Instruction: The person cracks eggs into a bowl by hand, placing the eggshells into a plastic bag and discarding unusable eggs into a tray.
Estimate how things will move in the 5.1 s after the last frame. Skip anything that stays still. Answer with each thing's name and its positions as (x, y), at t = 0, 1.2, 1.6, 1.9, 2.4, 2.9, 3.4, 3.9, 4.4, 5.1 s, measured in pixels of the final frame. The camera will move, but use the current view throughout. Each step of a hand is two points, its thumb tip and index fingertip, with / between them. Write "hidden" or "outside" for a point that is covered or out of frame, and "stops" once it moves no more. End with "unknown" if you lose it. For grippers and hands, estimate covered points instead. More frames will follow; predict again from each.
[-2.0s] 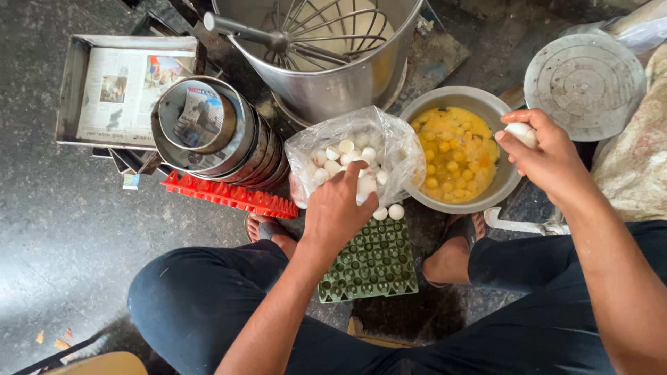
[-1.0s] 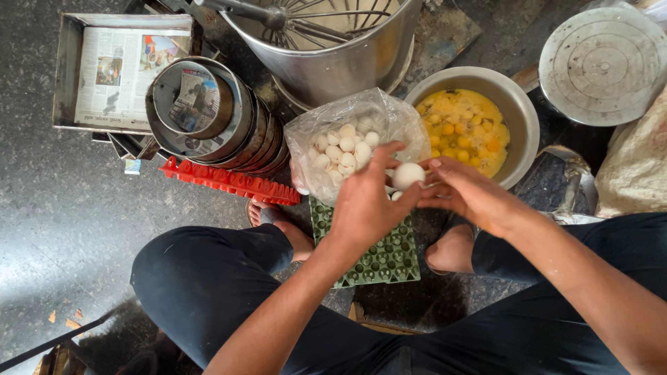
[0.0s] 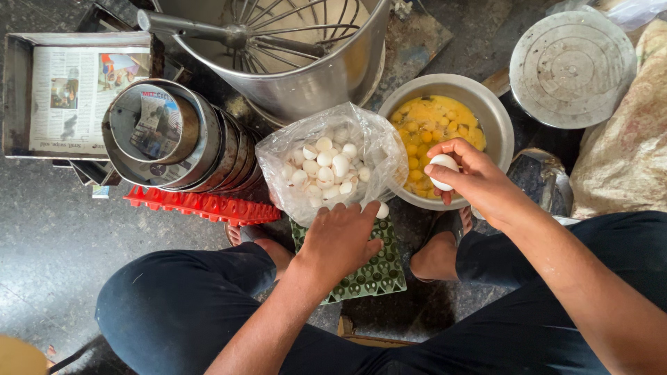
white egg: (443, 172) (452, 157) (456, 154) (419, 182) (420, 177) (486, 146) (495, 133) (509, 125) stops
left hand: (378, 245)/(371, 207) (374, 248)/(369, 207) (365, 255)/(359, 228) (355, 235)/(350, 216) (366, 224)/(364, 209) (361, 213)/(363, 207) (364, 214)/(359, 198) (366, 216)/(356, 193) (368, 216)/(359, 194) (369, 213)/(363, 209)
right hand: (431, 169)/(428, 159) (445, 157)/(439, 142) (443, 157)/(452, 141) (415, 183)/(418, 167) (414, 185)/(411, 168) (467, 138)/(470, 132) (474, 127)/(478, 112) (491, 115)/(496, 99) (491, 122)/(501, 99) (490, 114)/(496, 97)

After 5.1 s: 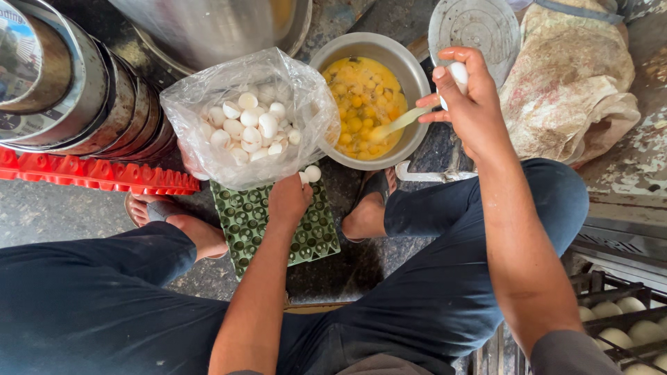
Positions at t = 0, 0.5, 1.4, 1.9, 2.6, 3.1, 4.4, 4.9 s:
white egg: (454, 83) (441, 80) (405, 103) hidden hidden hidden hidden hidden
white egg: (313, 173) (313, 173) (318, 180) (321, 183) (332, 117) (391, 109) (373, 90) (350, 110)
white egg: (302, 178) (302, 178) hidden hidden hidden hidden (327, 193) (205, 113)
left hand: (307, 185)/(300, 182) (308, 186)/(299, 180) (323, 189)/(314, 164) (327, 190)/(318, 160) (345, 126)/(317, 76) (355, 168)/(350, 150) (326, 200)/(332, 170) (194, 107)/(179, 83)
right hand: (439, 70)/(442, 55) (421, 76)/(430, 55) (391, 91)/(396, 86) (341, 60)/(338, 60) (339, 99)/(330, 112) (379, 100)/(379, 93) (362, 88)/(366, 70) (341, 117)/(345, 98)

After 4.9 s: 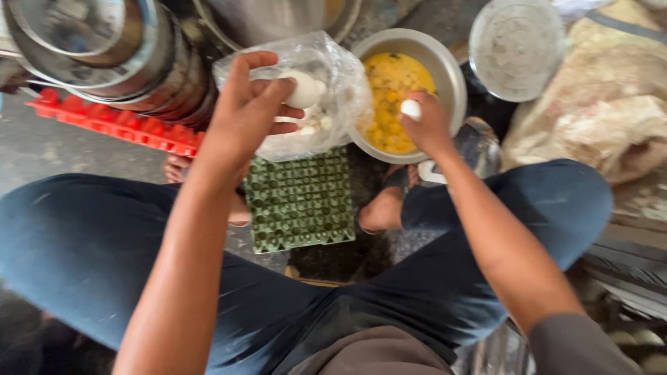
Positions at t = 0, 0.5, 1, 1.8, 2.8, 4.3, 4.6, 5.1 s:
white egg: (411, 109) (409, 124) (454, 75) (481, 64) (459, 80) hidden hidden hidden
white egg: (299, 90) (275, 82) (279, 83) (295, 88) (290, 90) (441, 98) (426, 108) (395, 131)
left hand: (289, 83)/(276, 60) (265, 74)/(252, 62) (270, 76)/(255, 64) (290, 81)/(270, 66) (287, 85)/(266, 67) (265, 75)/(269, 85) (270, 71)/(272, 75) (277, 85)/(264, 79)
right hand: (402, 115)/(409, 97) (402, 129)/(408, 111) (453, 63)/(453, 54) (471, 49)/(465, 36) (438, 84)/(443, 67) (436, 80)/(440, 78) (414, 111)/(422, 101) (386, 139)/(390, 126)

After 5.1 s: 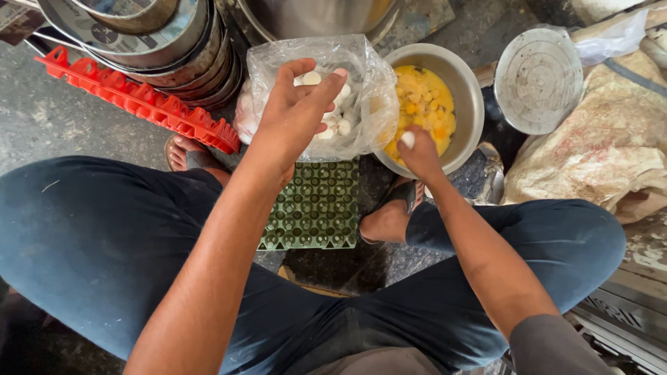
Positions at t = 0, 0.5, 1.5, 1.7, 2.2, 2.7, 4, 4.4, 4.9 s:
white egg: (407, 140) (477, 108) (575, 81) (545, 87) (500, 101) hidden hidden hidden hidden
empty green plastic egg tray: (308, 200) (308, 200) (308, 200) (308, 200) (308, 200) (308, 200) (342, 203) (329, 201) (228, 226)
left hand: (338, 77)/(311, 66) (354, 77)/(326, 61) (360, 90)/(334, 69) (364, 93)/(336, 73) (359, 94)/(329, 71) (336, 212)/(316, 199) (331, 167)/(294, 160) (301, 156)/(282, 160) (179, 188)/(149, 198)
right hand: (397, 146)/(403, 134) (474, 99)/(474, 91) (561, 77)/(567, 65) (529, 81)/(543, 63) (496, 84)/(496, 76) (518, 90)/(509, 70) (438, 153)/(441, 114) (425, 157)/(425, 120) (427, 150)/(427, 110)

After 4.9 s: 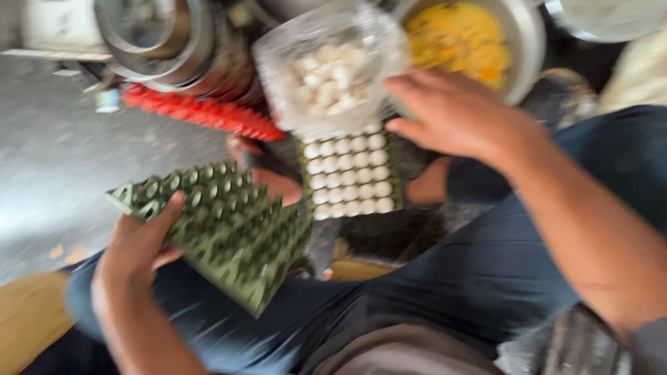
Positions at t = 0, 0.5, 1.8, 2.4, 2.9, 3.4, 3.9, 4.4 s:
empty green plastic egg tray: (224, 229) (175, 152) (161, 131) stops
left hand: (180, 204)/(170, 213) (150, 127)/(115, 145) (169, 121)/(159, 127) (211, 118)/(208, 130) (224, 94)/(193, 93) (247, 130)/(252, 131) (306, 153)/(286, 145) (297, 146)/(285, 147)
right hand: (388, 126)/(384, 79) (384, 114)/(385, 68) (385, 120)/(384, 77) (389, 127)/(394, 88) (403, 142)/(404, 105) (363, 171)/(363, 156) (362, 141)/(371, 135) (354, 138)/(359, 128)

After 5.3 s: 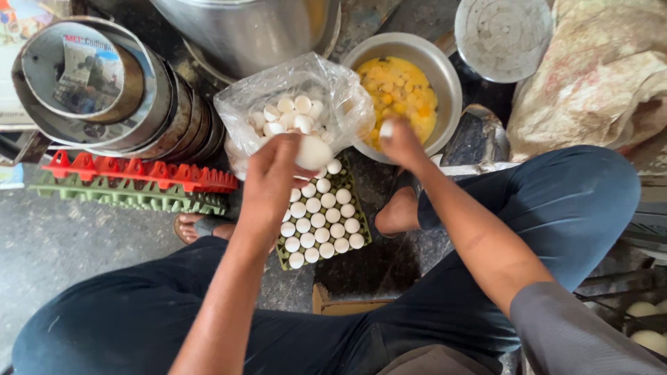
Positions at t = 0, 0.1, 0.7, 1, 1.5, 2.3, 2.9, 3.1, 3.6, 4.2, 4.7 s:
white egg: (387, 130) (381, 139) (436, 81) (456, 68) (468, 50) (466, 36) hidden hidden hidden hidden hidden
white egg: (312, 152) (285, 138) (296, 135) (295, 132) (301, 130) (308, 124) (307, 119) (332, 119) (404, 124) (498, 61) (491, 42)
left hand: (296, 135)/(314, 140) (266, 127)/(289, 131) (275, 122)/(298, 131) (273, 121)/(292, 123) (275, 118)/(296, 126) (280, 114)/(298, 120) (276, 109)/(286, 111) (306, 107)/(310, 111) (356, 117)/(343, 106) (354, 123)/(344, 111) (359, 196)/(346, 179)
right hand: (383, 140)/(385, 122) (376, 146)/(378, 130) (424, 75)/(430, 62) (440, 59)/(444, 46) (451, 36)/(456, 22) (451, 36)/outside (380, 93)/(391, 27) (413, 89)/(414, 40) (396, 139)/(384, 97) (452, 75)/(455, 35) (483, 37)/(476, 21)

